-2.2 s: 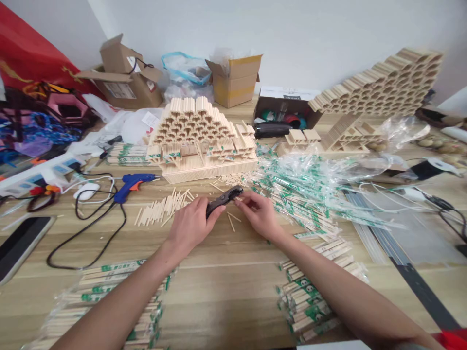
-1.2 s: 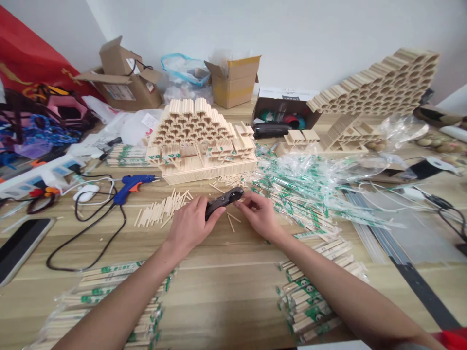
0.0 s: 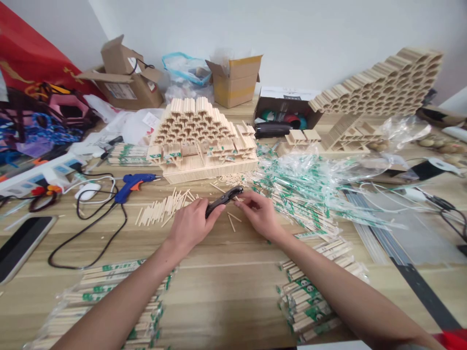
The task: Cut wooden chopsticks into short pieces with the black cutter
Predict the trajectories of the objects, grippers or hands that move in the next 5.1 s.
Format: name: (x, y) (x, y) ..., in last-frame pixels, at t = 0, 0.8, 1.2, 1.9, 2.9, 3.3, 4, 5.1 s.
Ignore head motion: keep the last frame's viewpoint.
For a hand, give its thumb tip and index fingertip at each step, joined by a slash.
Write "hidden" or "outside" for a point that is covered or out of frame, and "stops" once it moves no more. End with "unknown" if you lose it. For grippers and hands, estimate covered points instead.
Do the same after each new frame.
black cutter: (224, 199) (183, 184) (180, 183) (168, 177) (167, 177) (169, 177) (171, 178) (174, 178)
chopstick stub: (239, 199) (251, 183) hidden hidden hidden hidden hidden hidden
left hand: (221, 206)/(208, 213) (175, 178)/(192, 200) (172, 179)/(191, 199) (159, 175)/(182, 193) (158, 176)/(182, 192) (160, 178)/(182, 192) (162, 177)/(183, 193) (165, 177)/(185, 193)
right hand: (236, 202)/(236, 198) (249, 187)/(250, 181) (254, 182)/(253, 181) (236, 194)/(225, 191) (239, 217)/(227, 212) (244, 229)/(224, 218) (239, 230)/(224, 218) (237, 235)/(219, 221)

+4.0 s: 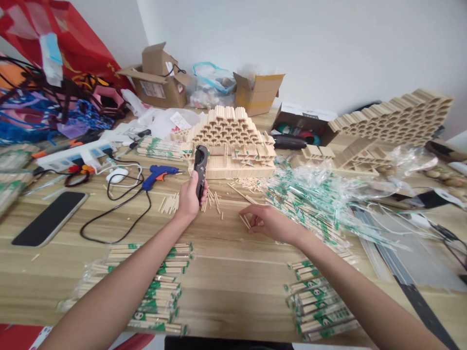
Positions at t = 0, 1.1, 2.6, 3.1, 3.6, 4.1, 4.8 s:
short chopstick piece: (244, 223) (243, 225) (216, 199) hidden hidden hidden hidden
right hand: (253, 229)/(240, 217) (251, 233)/(235, 218) (218, 208)/(211, 197) (224, 218)/(220, 209) (222, 216)/(216, 210) stops

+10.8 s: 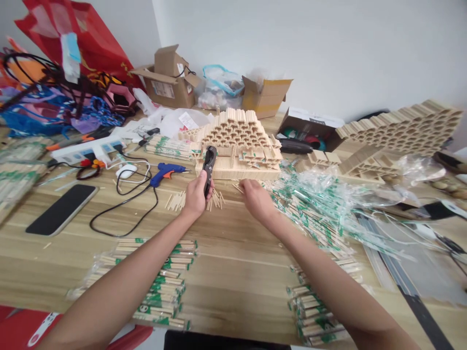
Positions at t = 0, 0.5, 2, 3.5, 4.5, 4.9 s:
black cutter: (209, 170) (212, 172) (230, 189) stops
left hand: (203, 170)/(213, 187) (207, 173)/(215, 188) (228, 194)/(223, 200) stops
right hand: (246, 191)/(238, 189) (253, 198)/(246, 197) (243, 207)/(237, 205) (244, 208)/(237, 207) (265, 188)/(261, 179) (285, 202)/(281, 204)

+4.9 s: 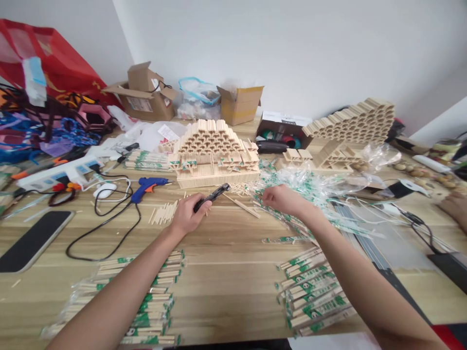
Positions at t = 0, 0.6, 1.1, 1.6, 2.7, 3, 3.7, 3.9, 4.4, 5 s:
black cutter: (212, 196) (212, 197) (212, 196) (213, 196) (206, 186) (196, 183) (180, 176) (182, 177) stops
pair of wooden chopsticks: hidden (280, 191) (259, 214) (250, 218) (232, 199) (216, 200) (210, 192) stops
clear and green chopstick wrapper: (267, 199) (280, 183) (262, 209) (252, 214) (237, 213) (232, 214) (271, 207) (303, 178) hidden hidden
bunch of empty plastic wrappers: (303, 182) (303, 182) (303, 182) (303, 182) (303, 182) (303, 182) (303, 182) (319, 184) (313, 182) (304, 186)
left hand: (209, 201)/(207, 207) (210, 201)/(207, 207) (209, 201)/(206, 208) (210, 201)/(206, 207) (202, 194)/(205, 204) (207, 193)/(204, 198) (198, 185)/(191, 194) stops
right hand: (267, 201)/(264, 203) (280, 178)/(278, 177) (261, 182)/(282, 200) (240, 194)/(259, 212) (221, 212)/(235, 223) (226, 213)/(222, 222) (270, 204)/(273, 216) (299, 180)/(297, 183) (293, 183)/(289, 177) (257, 196)/(251, 195)

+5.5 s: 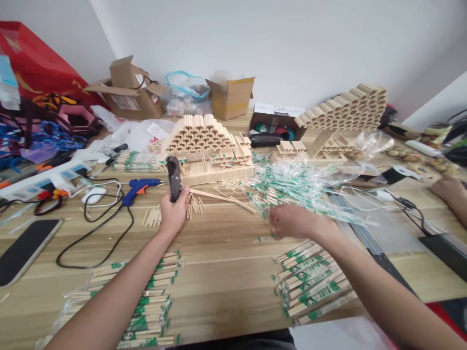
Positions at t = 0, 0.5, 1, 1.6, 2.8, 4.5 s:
right hand: (278, 232)/(273, 224) (265, 204)/(267, 201) (285, 192)/(278, 190) (308, 180)/(313, 178) (293, 172)/(289, 173) (301, 169)/(297, 167)

